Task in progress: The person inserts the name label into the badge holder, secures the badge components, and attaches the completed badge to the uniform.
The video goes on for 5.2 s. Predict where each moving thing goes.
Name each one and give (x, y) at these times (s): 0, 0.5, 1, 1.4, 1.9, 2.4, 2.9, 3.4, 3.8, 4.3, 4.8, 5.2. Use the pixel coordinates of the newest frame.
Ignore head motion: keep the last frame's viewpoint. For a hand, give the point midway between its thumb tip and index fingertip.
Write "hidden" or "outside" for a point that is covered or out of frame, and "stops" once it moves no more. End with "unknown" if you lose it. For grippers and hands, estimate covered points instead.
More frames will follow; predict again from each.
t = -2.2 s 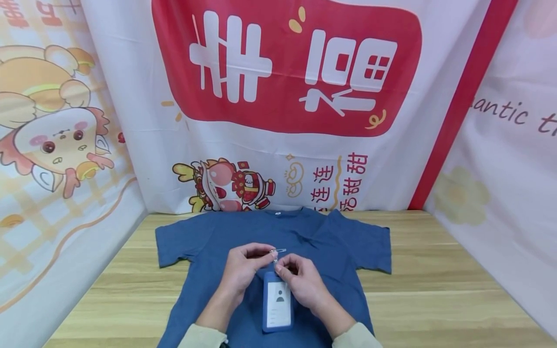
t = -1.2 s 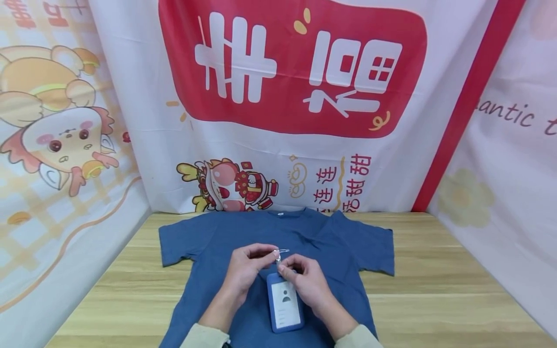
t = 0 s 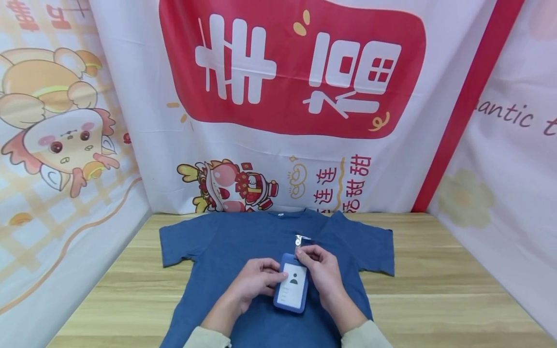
blue ID badge holder with safety pin clip: (292, 284) (285, 302) (283, 304) (282, 306) (280, 308) (281, 307) (282, 311) (282, 315) stops
left hand: (283, 272) (275, 249) (273, 250) (274, 251) (272, 249) (272, 249) (276, 254) (278, 255) (281, 257) stops
right hand: (291, 248) (276, 264) (273, 267) (273, 269) (272, 270) (274, 267) (287, 253) (286, 254) stops

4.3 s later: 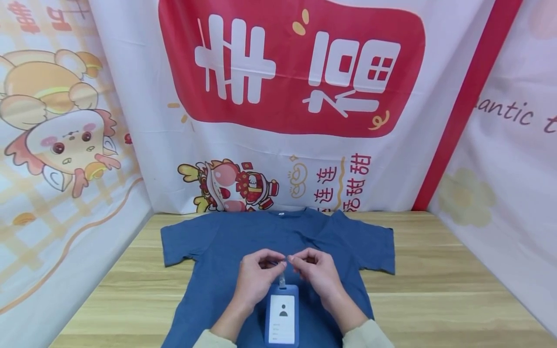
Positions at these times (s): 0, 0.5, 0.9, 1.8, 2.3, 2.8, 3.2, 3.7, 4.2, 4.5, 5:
right hand: (286, 255) (287, 255) (287, 256) (289, 254) (291, 252) (308, 248) (312, 240) (310, 241) (309, 238) (308, 239) (307, 242)

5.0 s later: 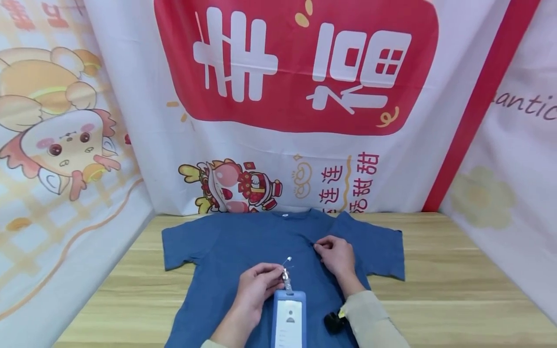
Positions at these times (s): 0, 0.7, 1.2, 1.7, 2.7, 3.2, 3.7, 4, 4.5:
blue ID badge holder with safety pin clip: (289, 322) (309, 290) (319, 279) stops
left hand: (280, 267) (290, 248) (295, 243) (298, 243) (299, 242) stops

